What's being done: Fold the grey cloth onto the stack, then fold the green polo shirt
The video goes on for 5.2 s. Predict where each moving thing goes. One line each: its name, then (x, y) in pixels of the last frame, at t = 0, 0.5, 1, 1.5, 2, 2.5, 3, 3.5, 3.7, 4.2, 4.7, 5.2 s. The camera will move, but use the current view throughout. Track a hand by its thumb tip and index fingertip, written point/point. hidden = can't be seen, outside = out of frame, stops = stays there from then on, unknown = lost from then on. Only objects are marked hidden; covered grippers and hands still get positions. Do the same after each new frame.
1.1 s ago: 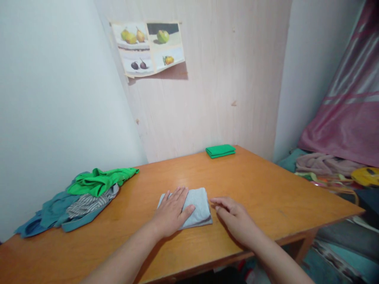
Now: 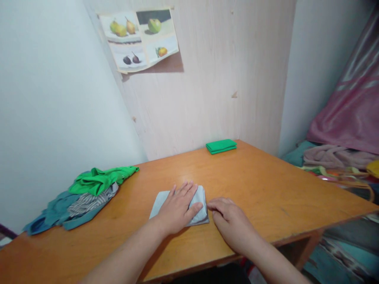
right hand: (216, 213)/(205, 210) (209, 194)/(209, 199) (204, 196)/(206, 196) (203, 194)/(205, 194) (204, 193)/(208, 194) (205, 191)/(208, 194) (202, 184)/(205, 191) (201, 185)/(206, 192) (202, 182)/(208, 193) (193, 178)/(198, 190) (185, 196)/(191, 185) (187, 196)/(194, 185)

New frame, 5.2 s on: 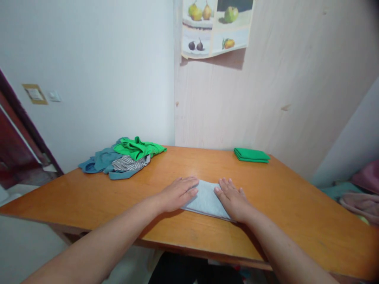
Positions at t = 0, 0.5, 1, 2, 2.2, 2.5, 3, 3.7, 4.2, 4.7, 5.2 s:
folded light grey cloth: (209, 199) (209, 199) (209, 199) (209, 199) (209, 199) (209, 199) (209, 199) (209, 199) (209, 199) (207, 195) (208, 187)
left hand: (198, 194)/(202, 184) (195, 210)/(206, 196) (190, 199)/(200, 193) (207, 189)/(207, 177) (208, 194)/(207, 182) (208, 196)/(208, 183) (208, 198)/(208, 182) (208, 198)/(207, 183) (221, 211)/(226, 197) (222, 221)/(232, 205) (219, 193)/(225, 183)

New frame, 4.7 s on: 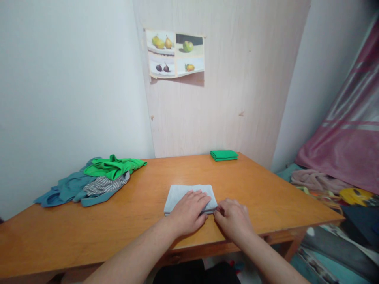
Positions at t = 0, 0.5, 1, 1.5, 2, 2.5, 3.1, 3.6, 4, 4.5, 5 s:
folded light grey cloth: (191, 199) (189, 190) (194, 207) (195, 208) (197, 209) (198, 208) (198, 213) (199, 212) (198, 212) (193, 199) (198, 201)
left hand: (206, 218)/(212, 202) (198, 192)/(202, 183) (190, 187)/(187, 174) (192, 192)/(186, 188) (194, 191)/(189, 188) (193, 189)/(188, 187) (192, 185)/(185, 178) (193, 185)/(191, 171) (194, 183)/(190, 174) (174, 167)/(169, 165) (174, 193)/(168, 192)
right hand: (218, 210)/(219, 216) (211, 193)/(216, 179) (207, 192)/(204, 184) (207, 199)/(208, 184) (205, 204)/(200, 190) (215, 202)/(219, 202) (218, 199)/(224, 200) (222, 198)/(221, 192) (221, 191)/(218, 181) (209, 226)/(197, 209) (211, 190)/(212, 194)

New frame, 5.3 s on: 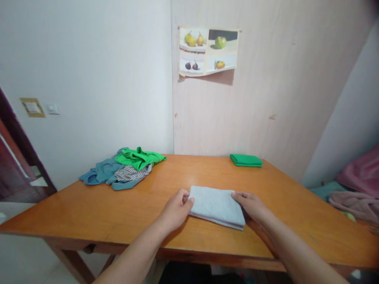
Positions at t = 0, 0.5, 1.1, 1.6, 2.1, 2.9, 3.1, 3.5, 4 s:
left hand: (193, 199)/(191, 200) (186, 215)/(196, 209) (204, 200)/(208, 199) (217, 208)/(216, 193) (216, 214)/(215, 192) (211, 211)/(213, 190) (191, 178)/(195, 175) (189, 181)/(192, 181) (189, 185)/(192, 183)
right hand: (230, 194)/(232, 199) (236, 204)/(233, 200) (247, 206)/(245, 212) (247, 199)/(244, 205) (208, 201)/(211, 189) (210, 207)/(214, 192) (206, 200)/(212, 189) (191, 199)/(197, 187) (192, 204)/(197, 190)

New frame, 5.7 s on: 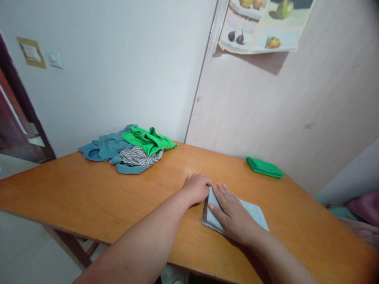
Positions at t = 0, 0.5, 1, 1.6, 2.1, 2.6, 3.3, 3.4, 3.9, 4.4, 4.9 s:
folded light grey cloth: (235, 215) (235, 215) (235, 215) (235, 215) (235, 215) (235, 215) (235, 215) (235, 215) (240, 222) stops
left hand: (207, 186)/(212, 188) (238, 202)/(238, 193) (238, 215)/(232, 195) (238, 220)/(230, 194) (238, 216)/(230, 193) (216, 171)/(214, 179) (213, 180)/(212, 188) (215, 182)/(213, 189) (219, 183)/(215, 194) (219, 189)/(217, 196) (229, 207)/(230, 197)
right hand: (211, 206)/(213, 188) (249, 197)/(244, 189) (235, 210)/(236, 197) (240, 208)/(239, 196) (255, 216)/(252, 202) (256, 223)/(251, 206) (219, 244)/(213, 214) (220, 243)/(214, 215) (237, 245)/(226, 221) (239, 258)/(227, 229) (246, 269)/(235, 241)

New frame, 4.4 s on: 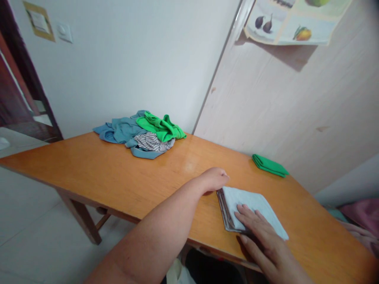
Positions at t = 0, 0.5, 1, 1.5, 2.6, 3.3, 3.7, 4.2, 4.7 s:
folded light grey cloth: (249, 211) (249, 211) (245, 208) (244, 209) (255, 213) (252, 211) (262, 204) (290, 215) (290, 221)
left hand: (228, 180)/(226, 186) (239, 196)/(238, 188) (238, 199)/(240, 192) (237, 199)/(239, 191) (258, 215)/(259, 207) (269, 243)/(265, 214) (262, 210)/(263, 208) (269, 205)/(269, 200) (285, 230)/(280, 208)
right hand: (245, 240)/(237, 215) (254, 249)/(246, 225) (259, 213)/(258, 194) (243, 207)/(245, 193) (277, 217)/(272, 214) (277, 213)/(283, 220) (309, 218)/(302, 213) (296, 229)/(283, 209) (293, 228)/(282, 217)

